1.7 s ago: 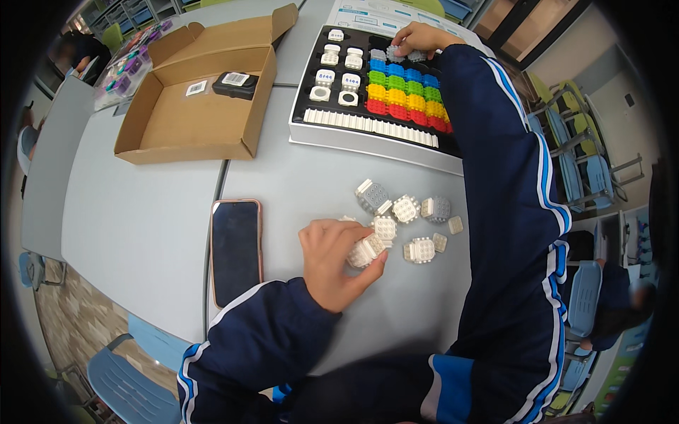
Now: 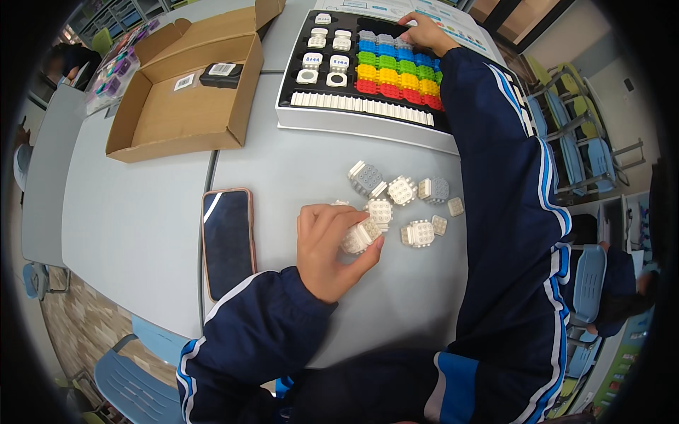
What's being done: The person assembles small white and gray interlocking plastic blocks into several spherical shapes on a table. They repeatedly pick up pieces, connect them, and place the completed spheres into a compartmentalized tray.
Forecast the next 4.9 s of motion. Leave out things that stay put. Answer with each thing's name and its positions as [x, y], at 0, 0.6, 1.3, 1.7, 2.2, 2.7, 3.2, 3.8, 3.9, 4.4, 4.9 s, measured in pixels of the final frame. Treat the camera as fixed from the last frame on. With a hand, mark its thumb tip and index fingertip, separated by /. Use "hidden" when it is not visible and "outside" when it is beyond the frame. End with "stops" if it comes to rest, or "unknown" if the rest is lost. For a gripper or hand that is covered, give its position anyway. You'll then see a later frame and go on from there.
gray studded block: [435, 190] [435, 190] [435, 190] [438, 209] [388, 333] [392, 318] [389, 319] [393, 316] [394, 316] [444, 46] [417, 46]
white studded block: hidden [361, 236] [382, 261] [382, 252] stops
white square connector plate: [423, 189] [423, 189] [423, 189] [426, 203] [373, 337] [378, 311] hidden hidden hidden [374, 288] [380, 285]
right hand: [399, 37]/[397, 25] [398, 39]/[393, 34] [444, 176]/[445, 151] [427, 231]/[443, 200] [382, 347]/[391, 323] [391, 342]/[398, 317] [390, 344]/[399, 320] [397, 338]/[405, 316] [400, 338]/[405, 314] [441, 55]/[445, 41] [419, 51]/[418, 38]

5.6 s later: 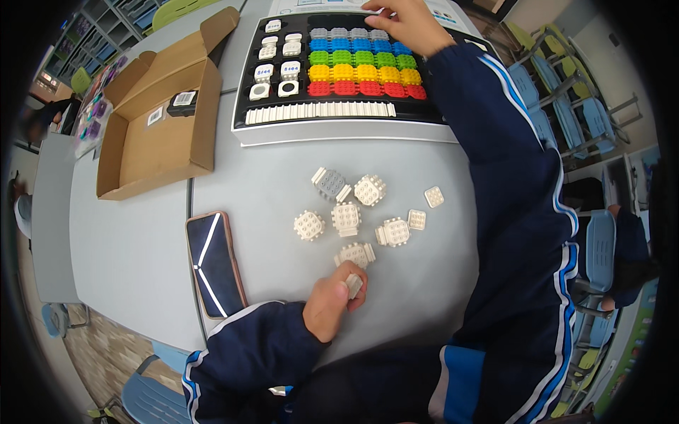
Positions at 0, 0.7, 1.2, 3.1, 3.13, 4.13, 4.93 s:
white square connector plate: [417, 219] [417, 219] hidden [414, 219] [414, 220] [369, 295] hidden
white square connector plate: [434, 196] [434, 196] [434, 196] [415, 217] [415, 218] [375, 296] hidden
white square connector plate: [352, 284] [371, 289] [404, 255] [417, 216] [417, 217] [381, 294] hidden
left hand: [343, 284]/[363, 289] [368, 305]/[374, 272] [372, 309]/[382, 273] [382, 310]/[385, 298] [381, 310]/[385, 298] [375, 303]/[390, 279] [375, 299]/[385, 274]
right hand: [373, 26]/[370, 17] [380, 302]/[373, 282] [415, 261]/[409, 242] [416, 227]/[405, 199] [416, 227]/[406, 201] [380, 297]/[384, 286] [394, 312]/[390, 299]

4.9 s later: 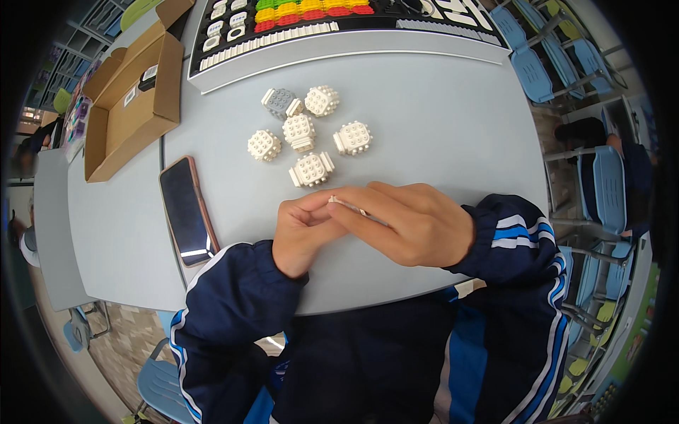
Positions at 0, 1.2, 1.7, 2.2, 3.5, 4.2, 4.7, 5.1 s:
gray studded block: [281, 103] [281, 103] [281, 103] [281, 103] [280, 85] [352, 232] [359, 235] [365, 253]
white square connector plate: hidden [355, 17] [348, 22] [340, 28] [345, 23] hidden hidden hidden
white square connector plate: hidden [360, 16] [353, 21] [345, 28] [351, 23] hidden hidden hidden
white square connector plate: [268, 98] [268, 98] [268, 98] [268, 98] [266, 86] [330, 224] [338, 226] hidden
white square connector plate: [294, 108] [294, 108] [294, 108] [294, 108] hidden [372, 231] [380, 237] [387, 249]
left hand: [348, 220]/[356, 191] [344, 208]/[372, 199] [344, 205]/[371, 202] [353, 212]/[374, 204] [357, 215]/[376, 210] [340, 220]/[345, 209] [349, 236]/[357, 221] [346, 246]/[361, 243]
right hand: [364, 226]/[354, 208] [358, 24]/[356, 9] [352, 28]/[351, 13] [350, 25]/[338, 14] [270, 100]/[267, 76] [352, 257]/[343, 209] [347, 245]/[348, 215] [351, 274]/[345, 231]

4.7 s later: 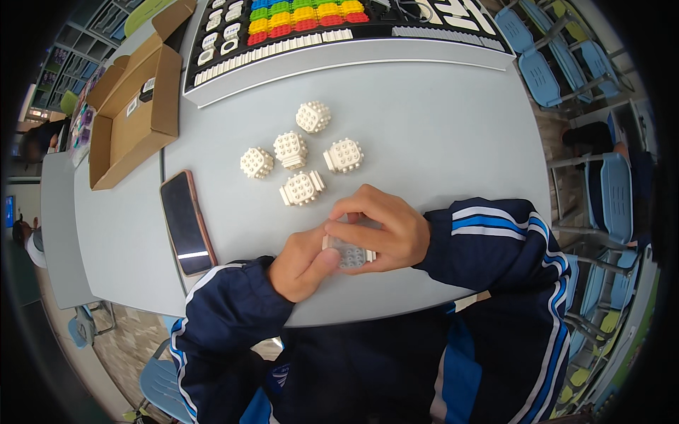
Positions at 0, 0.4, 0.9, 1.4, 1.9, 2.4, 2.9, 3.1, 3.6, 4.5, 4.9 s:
gray studded block: [349, 252] [354, 271] [355, 271] [356, 278] [359, 217] [341, 232] [339, 232] [343, 241] [338, 256] [371, 184] [344, 123]
white square connector plate: [328, 244] hidden hidden hidden [316, 235] [313, 225] hidden hidden hidden hidden [313, 242]
white square connector plate: [370, 255] [376, 269] [376, 269] [376, 275] [349, 257] [320, 236] hidden hidden hidden [317, 266] [328, 246]
left hand: [337, 255]/[349, 237] [334, 264]/[352, 260] [325, 263]/[354, 267] [319, 269]/[352, 276] [293, 215]/[339, 236] [293, 204]/[345, 203] [303, 219]/[341, 231] [304, 224]/[346, 237] [297, 240]/[347, 244] [288, 245]/[337, 264] [298, 218]/[346, 235]
right hand: [337, 263]/[336, 235] [340, 291]/[332, 251] [338, 296]/[331, 254] [343, 299]/[332, 261] [345, 252]/[341, 206] [339, 260]/[341, 221] [330, 261]/[319, 217] [333, 273]/[323, 224] [332, 285]/[320, 236] [354, 214]/[347, 139] [356, 143]/[348, 111]

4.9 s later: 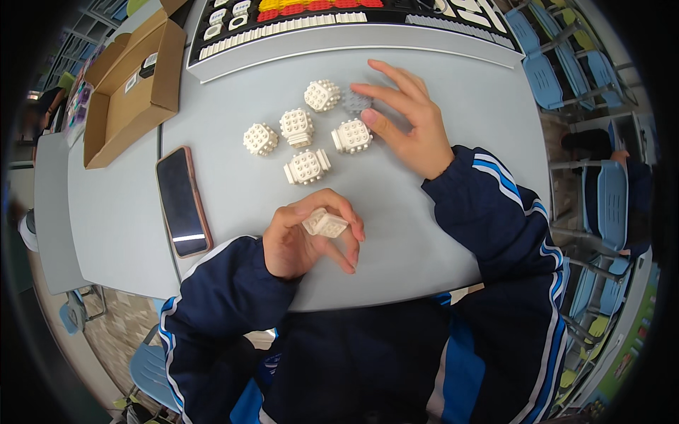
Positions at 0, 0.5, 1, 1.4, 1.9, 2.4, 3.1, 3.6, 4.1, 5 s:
white studded block: [353, 136] [370, 158] [344, 240] [343, 237] [354, 257] [357, 266] [354, 250] [357, 260] [356, 257] [352, 266]
white square connector plate: [332, 226] [306, 234] hidden hidden hidden hidden hidden hidden hidden hidden
left hand: [303, 196]/[350, 216] [304, 207]/[326, 235] [349, 248]/[335, 236] [340, 230]/[342, 233] [339, 232]/[345, 255] [337, 243]/[351, 262] [337, 227]/[336, 239] [340, 232]/[338, 248] [340, 228]/[340, 245] [329, 232]/[334, 257]
right hand: [363, 124]/[358, 91] [363, 183]/[364, 140] [341, 247]/[344, 225] [334, 250]/[340, 213] [338, 263]/[358, 233] [341, 266]/[361, 240] [337, 253]/[367, 230] [336, 263]/[365, 237] [333, 257]/[361, 231] [334, 268]/[357, 241]

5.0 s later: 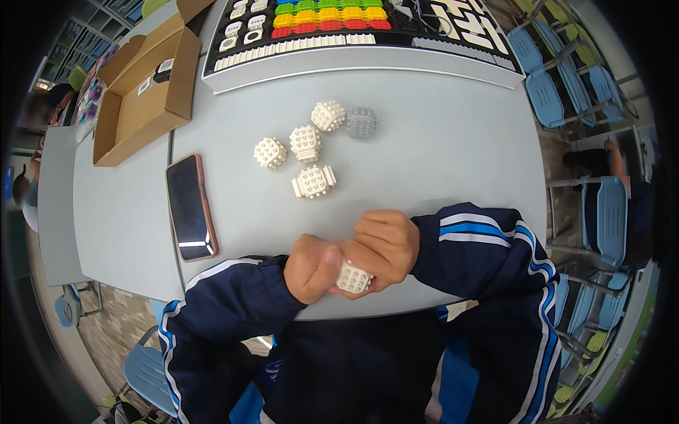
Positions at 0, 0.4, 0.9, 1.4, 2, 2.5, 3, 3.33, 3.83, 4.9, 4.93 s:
white studded block: [313, 181] [313, 181] [313, 181] [340, 181] [344, 236] [343, 247] [352, 236] [342, 215] [340, 224] stops
white studded block: [353, 278] [377, 186] [379, 156] stops
left hand: [333, 244]/[337, 268] [308, 209]/[325, 255] [297, 195]/[332, 226] [305, 191]/[311, 243] [325, 215]/[332, 242] [316, 215]/[340, 247] [288, 194]/[321, 238] [287, 193]/[335, 210] [308, 197]/[343, 220] [309, 214]/[338, 248] [307, 214]/[338, 248]
right hand: [336, 279]/[359, 254] [352, 199]/[363, 167] [346, 184]/[335, 156] [347, 205]/[347, 173] [334, 248]/[340, 215] [323, 261]/[339, 232] [328, 258]/[333, 219] [335, 227]/[326, 208] [343, 237]/[344, 211] [318, 244]/[316, 219] [318, 244]/[314, 219]

